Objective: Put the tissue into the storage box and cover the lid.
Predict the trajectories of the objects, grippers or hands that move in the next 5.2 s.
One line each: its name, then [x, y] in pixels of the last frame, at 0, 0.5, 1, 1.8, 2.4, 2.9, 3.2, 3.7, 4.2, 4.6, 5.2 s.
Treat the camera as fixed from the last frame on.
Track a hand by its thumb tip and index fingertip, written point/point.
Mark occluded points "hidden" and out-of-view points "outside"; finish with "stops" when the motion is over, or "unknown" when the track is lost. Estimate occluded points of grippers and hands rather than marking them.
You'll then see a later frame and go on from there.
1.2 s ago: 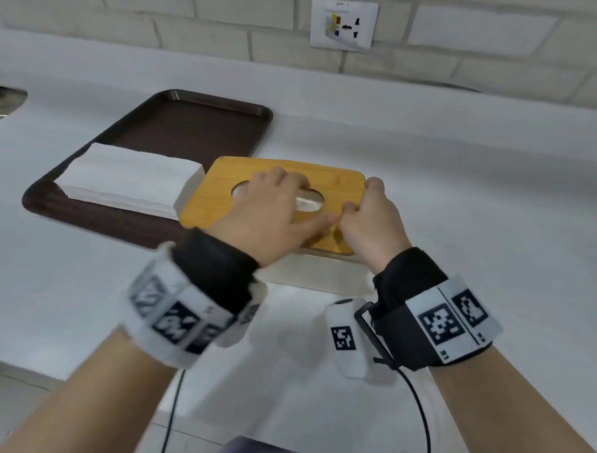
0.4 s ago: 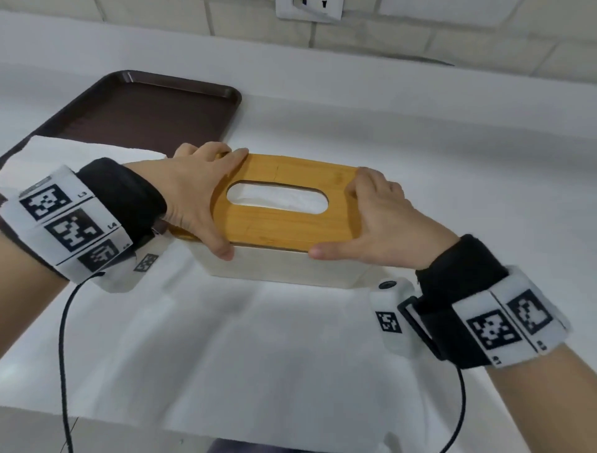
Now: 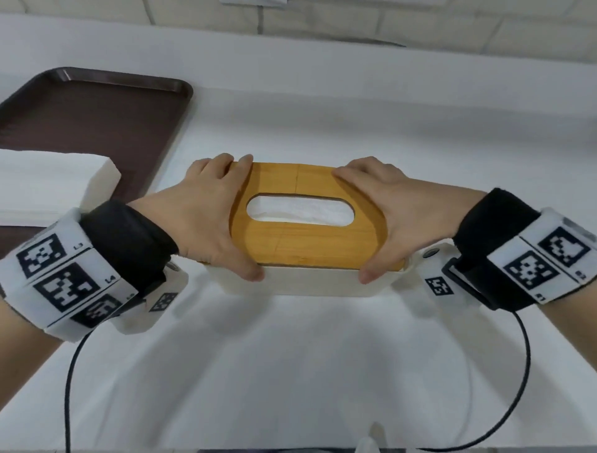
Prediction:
wooden lid with oval slot: [301, 215] [381, 214] [392, 214] [386, 218] [382, 223] stops
white storage box: [303, 275] [366, 270] [373, 270] [373, 275] stops
white tissues: [300, 210] [363, 207] [364, 207] [354, 210] [354, 210] [353, 209] [350, 208] [361, 209] [355, 207] [374, 202] [375, 197]
left hand: [265, 282]/[260, 157] [350, 293]/[311, 152] [371, 274]/[318, 157] [338, 282]/[318, 154] [370, 283]/[331, 164] [354, 300]/[339, 164] [357, 298]/[339, 164] [352, 294]/[342, 166] [352, 290]/[342, 168] [351, 292]/[345, 170] [354, 286]/[343, 168]
right hand: [355, 286]/[324, 173] [428, 275]/[377, 174] [415, 268]/[375, 183] [371, 272]/[345, 174] [367, 269]/[343, 175] [367, 214]/[360, 205] [368, 215]/[354, 205] [377, 191]/[373, 195] [356, 207]/[343, 189] [373, 177]/[368, 166] [398, 213]/[415, 210]

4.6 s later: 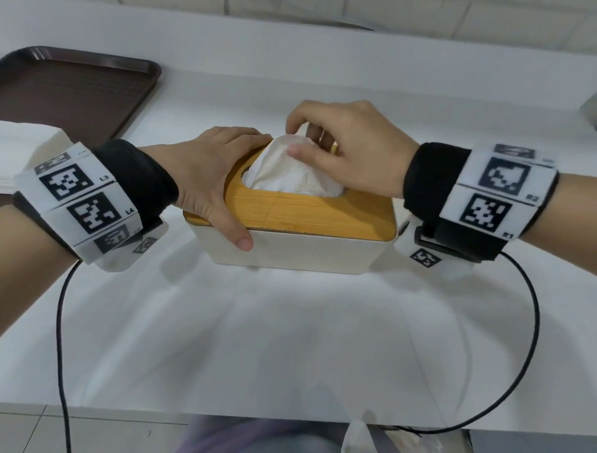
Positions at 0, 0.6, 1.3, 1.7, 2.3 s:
right hand: [284, 142]/[288, 134] [319, 183]/[338, 181] [247, 151]/[253, 143] [278, 170]/[293, 148] [363, 152]/[365, 127]

